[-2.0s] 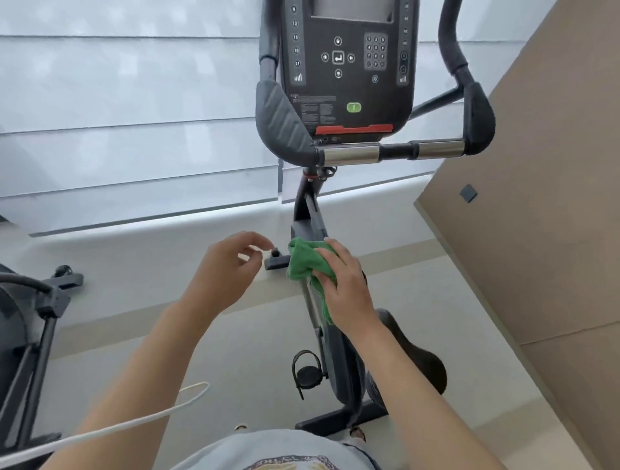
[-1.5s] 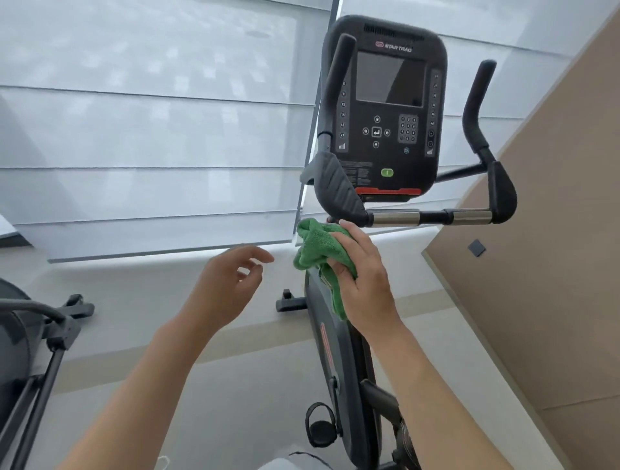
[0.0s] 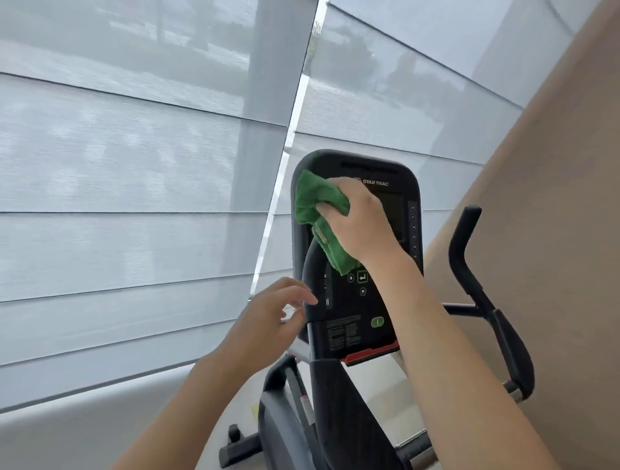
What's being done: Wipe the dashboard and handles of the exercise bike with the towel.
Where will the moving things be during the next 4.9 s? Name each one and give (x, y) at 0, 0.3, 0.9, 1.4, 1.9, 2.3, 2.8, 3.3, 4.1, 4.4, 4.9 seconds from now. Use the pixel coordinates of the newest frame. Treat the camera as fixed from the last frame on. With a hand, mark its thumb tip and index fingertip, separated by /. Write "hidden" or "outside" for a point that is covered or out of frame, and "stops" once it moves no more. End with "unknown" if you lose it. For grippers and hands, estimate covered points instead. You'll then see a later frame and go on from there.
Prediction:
green towel: (320, 205) (307, 201) (318, 191) (325, 197) (317, 203) (324, 192) (325, 202) (298, 277) (300, 274) (319, 310) (357, 214)
left hand: (302, 309)/(319, 307) (296, 304)/(315, 306) (292, 309)/(309, 312) (303, 316)/(313, 314) (312, 326)/(313, 312) (312, 330)/(314, 311) (296, 345)/(314, 316) (280, 338)/(297, 318) (269, 312)/(280, 306) (279, 299)/(294, 294) (318, 220)/(338, 192)
right hand: (320, 208)/(322, 190) (299, 202)/(321, 200) (315, 203)/(324, 188) (307, 205)/(318, 190) (307, 215)/(314, 201) (322, 195)/(330, 187) (332, 206)/(322, 191) (304, 295)/(299, 267) (300, 281)/(299, 260) (312, 321)/(308, 298) (356, 215)/(361, 201)

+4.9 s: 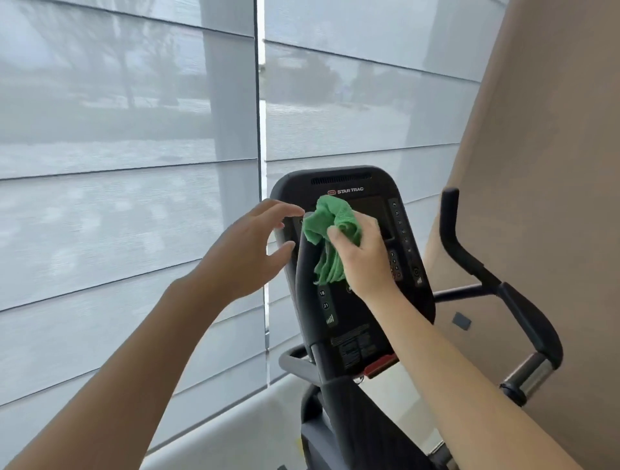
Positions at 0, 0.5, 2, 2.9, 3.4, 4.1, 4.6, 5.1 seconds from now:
green towel: (329, 229) (317, 217) (314, 350) (312, 370) (325, 338) (343, 391) (359, 417) (355, 414)
left hand: (291, 244)/(303, 213) (305, 241)/(317, 191) (307, 261)/(333, 234) (303, 258)/(331, 232) (302, 259)/(329, 233) (311, 289)/(326, 273) (329, 357)/(344, 365) (323, 362)/(340, 371)
right hand: (329, 230)/(330, 215) (317, 217)/(317, 203) (316, 364)/(306, 324) (275, 410)/(310, 362) (303, 355)/(326, 351) (340, 424)/(341, 360) (322, 468)/(356, 394) (329, 405)/(344, 372)

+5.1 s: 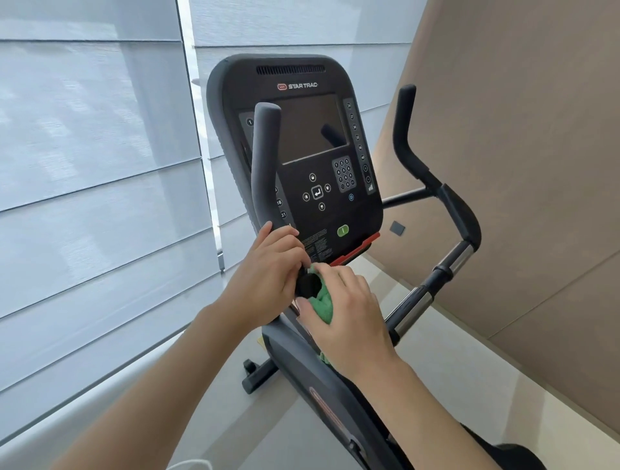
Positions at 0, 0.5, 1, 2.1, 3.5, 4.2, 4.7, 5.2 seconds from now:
green towel: (323, 302) (353, 325) (296, 266) (337, 286) (354, 322) (400, 318) (438, 267) (453, 256)
left hand: (289, 264)/(305, 270) (293, 262)/(308, 265) (274, 253)/(299, 250) (292, 269)/(299, 270) (269, 262)/(297, 258) (345, 290)/(351, 299) (376, 299)/(375, 312) (374, 301)/(366, 320)
right hand: (299, 298)/(310, 270) (335, 359)/(334, 342) (293, 267)/(299, 251) (333, 294)/(336, 285) (347, 340)/(341, 327) (392, 352)/(377, 312) (442, 259)/(433, 259) (457, 245)/(450, 249)

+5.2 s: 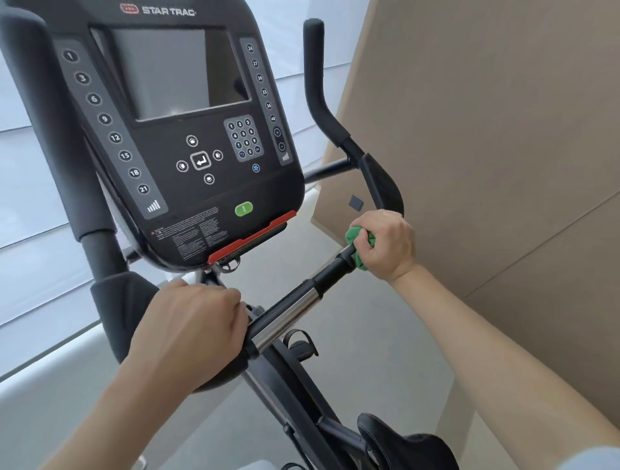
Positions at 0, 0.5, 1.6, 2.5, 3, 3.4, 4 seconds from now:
green towel: (358, 241) (302, 308) (337, 271) (265, 331) (263, 337) (268, 322) (274, 315)
left hand: (233, 304)/(211, 330) (215, 284)/(203, 314) (215, 287)/(198, 320) (216, 296)/(203, 323) stops
right hand: (362, 228)/(356, 234) (237, 353)/(238, 339) (292, 293)/(285, 298) (282, 338)/(273, 322) (283, 349)/(255, 317) (280, 321)/(256, 312) (271, 319)/(256, 315)

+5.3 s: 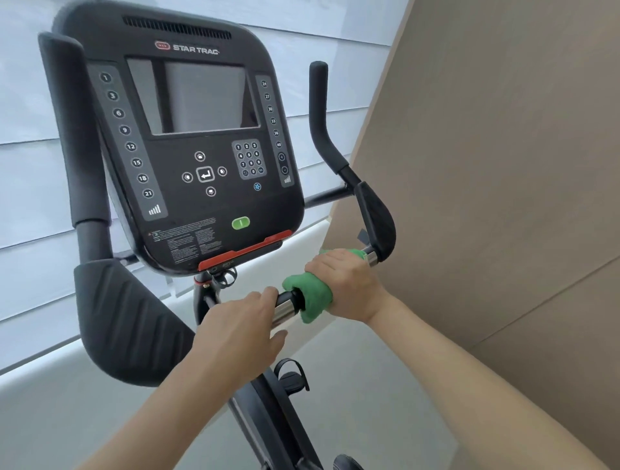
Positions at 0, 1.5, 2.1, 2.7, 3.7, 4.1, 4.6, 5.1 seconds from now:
green towel: (312, 291) (275, 312) (262, 322) (213, 347) (126, 281) (124, 291) (120, 287) (120, 294)
left hand: (290, 322)/(273, 305) (245, 331)/(239, 330) (172, 310)/(179, 321) (136, 316)/(159, 307) (79, 327)/(85, 323) (83, 323)/(76, 320) (87, 325)/(74, 322) (82, 323)/(70, 320)
right hand: (314, 281)/(309, 271) (279, 323)/(271, 303) (268, 322)/(257, 305) (229, 359)/(215, 341) (63, 278)/(91, 294) (91, 313)/(125, 276) (63, 344)/(104, 289) (81, 330)/(135, 257)

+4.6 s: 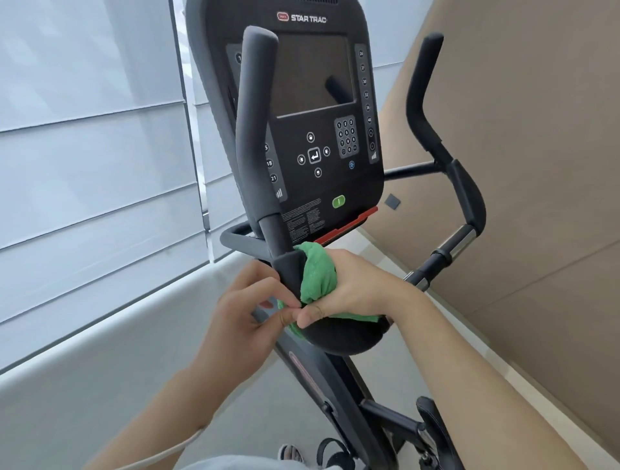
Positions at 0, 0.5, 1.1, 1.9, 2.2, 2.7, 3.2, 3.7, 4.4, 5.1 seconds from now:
green towel: (317, 276) (320, 282) (335, 288) (274, 195) (276, 256) (319, 316) (379, 353) outside outside outside
left hand: (299, 309)/(297, 308) (295, 308)/(293, 306) (298, 306)/(294, 306) (273, 299)/(274, 302) (234, 321)/(236, 323) (251, 361)/(250, 360) (287, 404)/(290, 407) outside outside outside
right hand: (294, 326)/(292, 277) (299, 314)/(323, 249) (299, 303)/(311, 280) (271, 206)/(275, 156) (264, 306)/(256, 250) (311, 348)/(296, 321) (380, 383)/(366, 370) outside outside outside

